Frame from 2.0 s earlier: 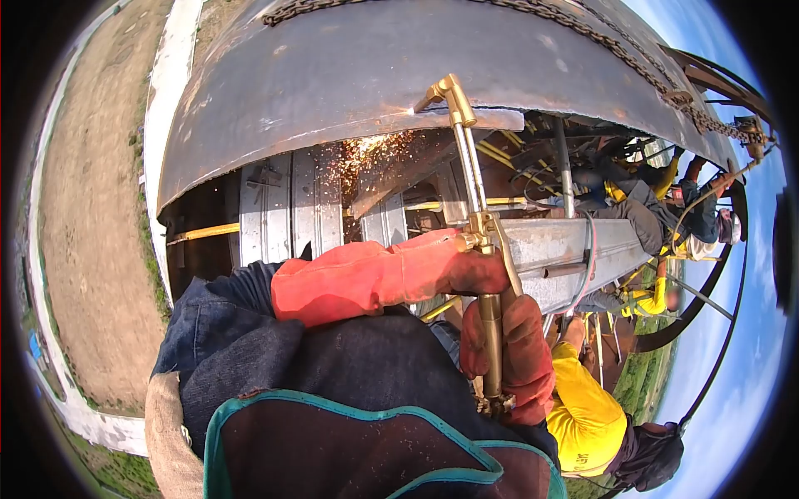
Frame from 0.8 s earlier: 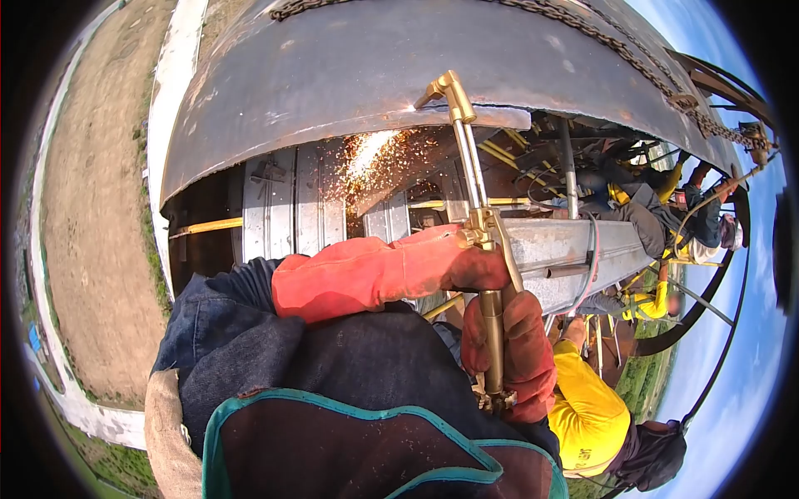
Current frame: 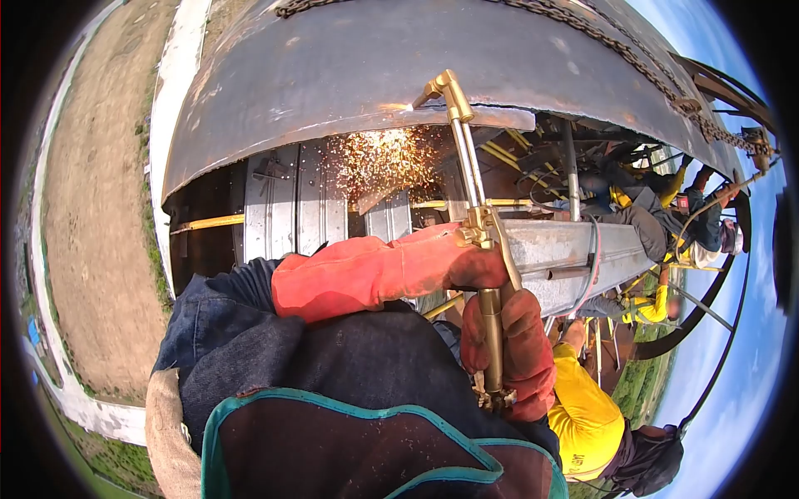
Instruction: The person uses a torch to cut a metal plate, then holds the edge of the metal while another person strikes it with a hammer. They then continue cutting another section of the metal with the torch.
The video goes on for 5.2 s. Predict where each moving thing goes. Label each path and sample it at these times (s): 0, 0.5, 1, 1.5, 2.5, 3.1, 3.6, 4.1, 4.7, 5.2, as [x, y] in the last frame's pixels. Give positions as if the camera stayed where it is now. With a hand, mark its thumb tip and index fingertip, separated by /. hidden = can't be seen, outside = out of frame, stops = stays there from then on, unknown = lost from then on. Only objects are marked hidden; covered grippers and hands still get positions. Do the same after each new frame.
brass cutting torch: [482, 220] [481, 218] [479, 217] [478, 214] [476, 213] [473, 213] [471, 213] [468, 212] stops
left hand: [508, 273]/[501, 277] [508, 278]/[502, 272] [505, 274]/[502, 268] [504, 269]/[505, 264] [494, 271]/[500, 266] [480, 271]/[493, 258] [502, 269]/[507, 259] [497, 275]/[503, 263] [485, 270]/[496, 260] [490, 271]/[498, 257]
right hand: [517, 289]/[467, 281] [511, 289]/[470, 275] [508, 293]/[465, 275] [509, 291]/[470, 271] [505, 293]/[465, 274] [503, 290]/[468, 279] [504, 287]/[479, 291] [501, 286]/[484, 304] [497, 287]/[482, 305] [497, 285]/[468, 282]

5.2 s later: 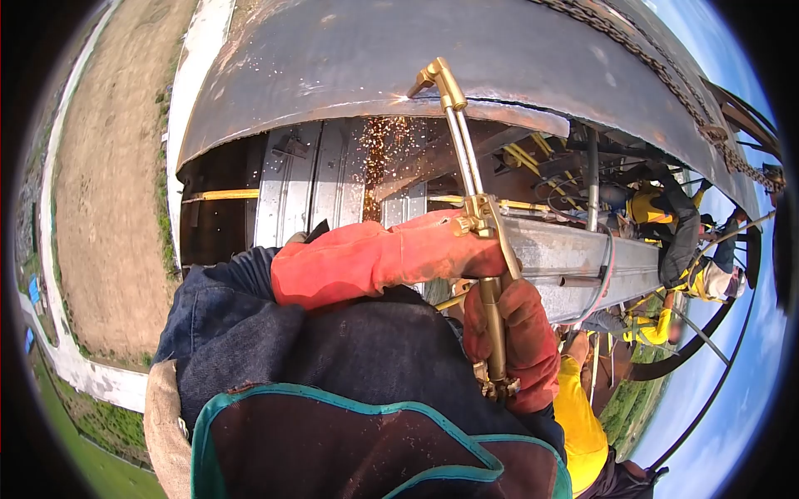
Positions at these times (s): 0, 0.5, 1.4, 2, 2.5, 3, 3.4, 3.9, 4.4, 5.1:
brass cutting torch: [479, 206] [476, 205] [472, 204] [470, 202] [468, 202] [465, 201] [464, 200] [462, 201] [459, 199] [454, 197]
left hand: [501, 273]/[510, 258] [501, 270]/[506, 265] [496, 270]/[508, 257] [494, 268]/[507, 256] [489, 271]/[511, 252] [479, 272]/[510, 254] [485, 275]/[507, 254] [483, 273]/[507, 252] [493, 266]/[506, 251] [477, 243]/[497, 239]
right hand: [507, 288]/[476, 281] [503, 284]/[476, 294] [498, 286]/[472, 271] [500, 286]/[466, 253] [498, 286]/[470, 266] [496, 282]/[468, 278] [493, 282]/[468, 285] [493, 283]/[472, 292] [490, 284]/[470, 288] [487, 281]/[469, 288]

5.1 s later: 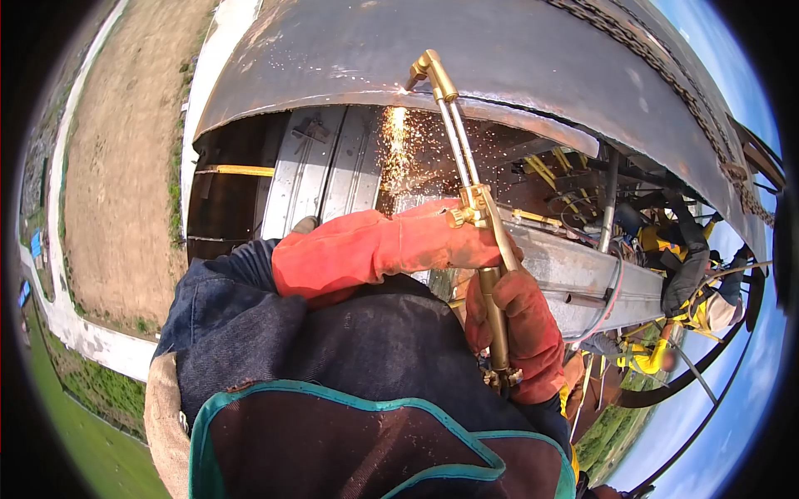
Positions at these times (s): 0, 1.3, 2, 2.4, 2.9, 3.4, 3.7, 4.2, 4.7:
brass cutting torch: [474, 197] [471, 195] [468, 194] [464, 191] [463, 191] [462, 189] [458, 188] [455, 185] [450, 184]
left hand: [491, 247]/[512, 246] [491, 257]/[506, 254] [486, 252]/[507, 248] [491, 272]/[511, 243] [488, 268]/[507, 241] [488, 267]/[506, 239] [486, 267]/[504, 238] [480, 268]/[498, 234] [477, 260]/[496, 233]
right hand: [498, 288]/[479, 293] [494, 287]/[478, 288] [495, 284]/[483, 297] [491, 282]/[480, 296] [492, 282]/[480, 292] [489, 283]/[479, 286] [486, 281]/[476, 286] [484, 270]/[460, 266] [481, 266]/[467, 285]

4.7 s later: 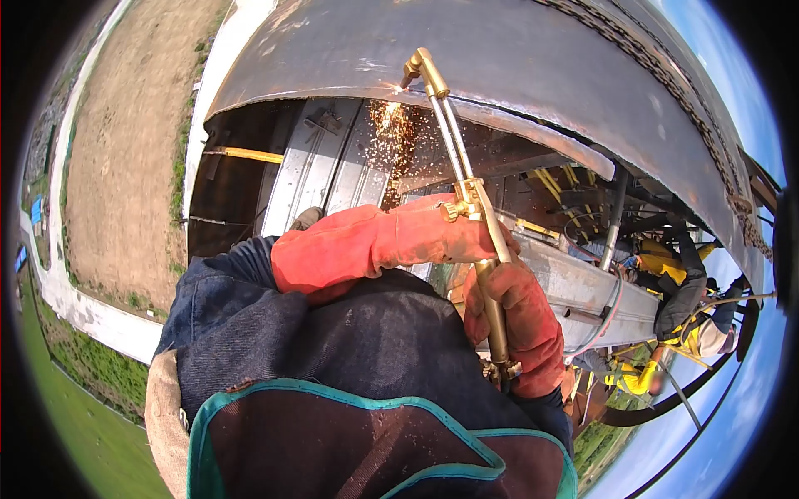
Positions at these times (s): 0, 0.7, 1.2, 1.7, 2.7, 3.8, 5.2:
brass cutting torch: [469, 191] [465, 189] [464, 189] [462, 188] [456, 186] [456, 203] [456, 180]
left hand: [489, 269]/[508, 244] [483, 274]/[505, 244] [484, 262]/[506, 247] [483, 263]/[504, 246] [483, 252]/[504, 237] [488, 268]/[500, 247] [478, 222]/[491, 216]
right hand: [493, 276]/[477, 293] [491, 276]/[477, 296] [488, 288]/[472, 285] [488, 278]/[470, 287] [484, 278]/[477, 290] [477, 299]/[456, 256] [486, 267]/[461, 212]

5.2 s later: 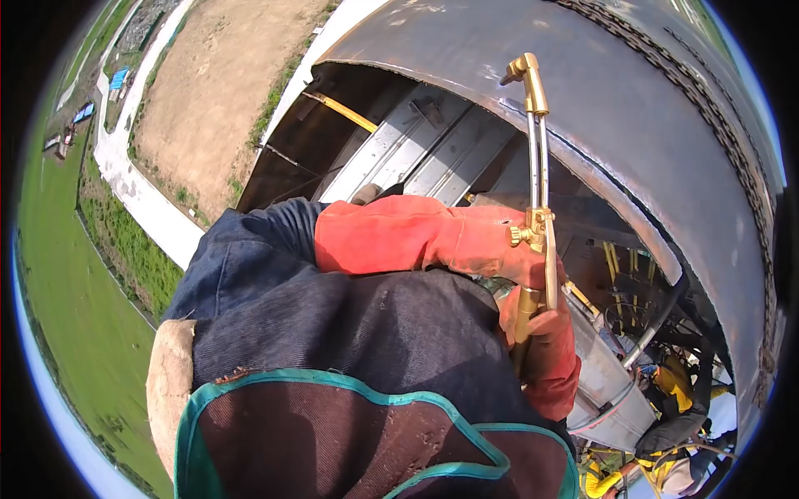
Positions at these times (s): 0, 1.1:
left hand: [542, 273]/[554, 272] [531, 295]/[551, 288]
right hand: [529, 318]/[529, 255] [536, 331]/[520, 276]

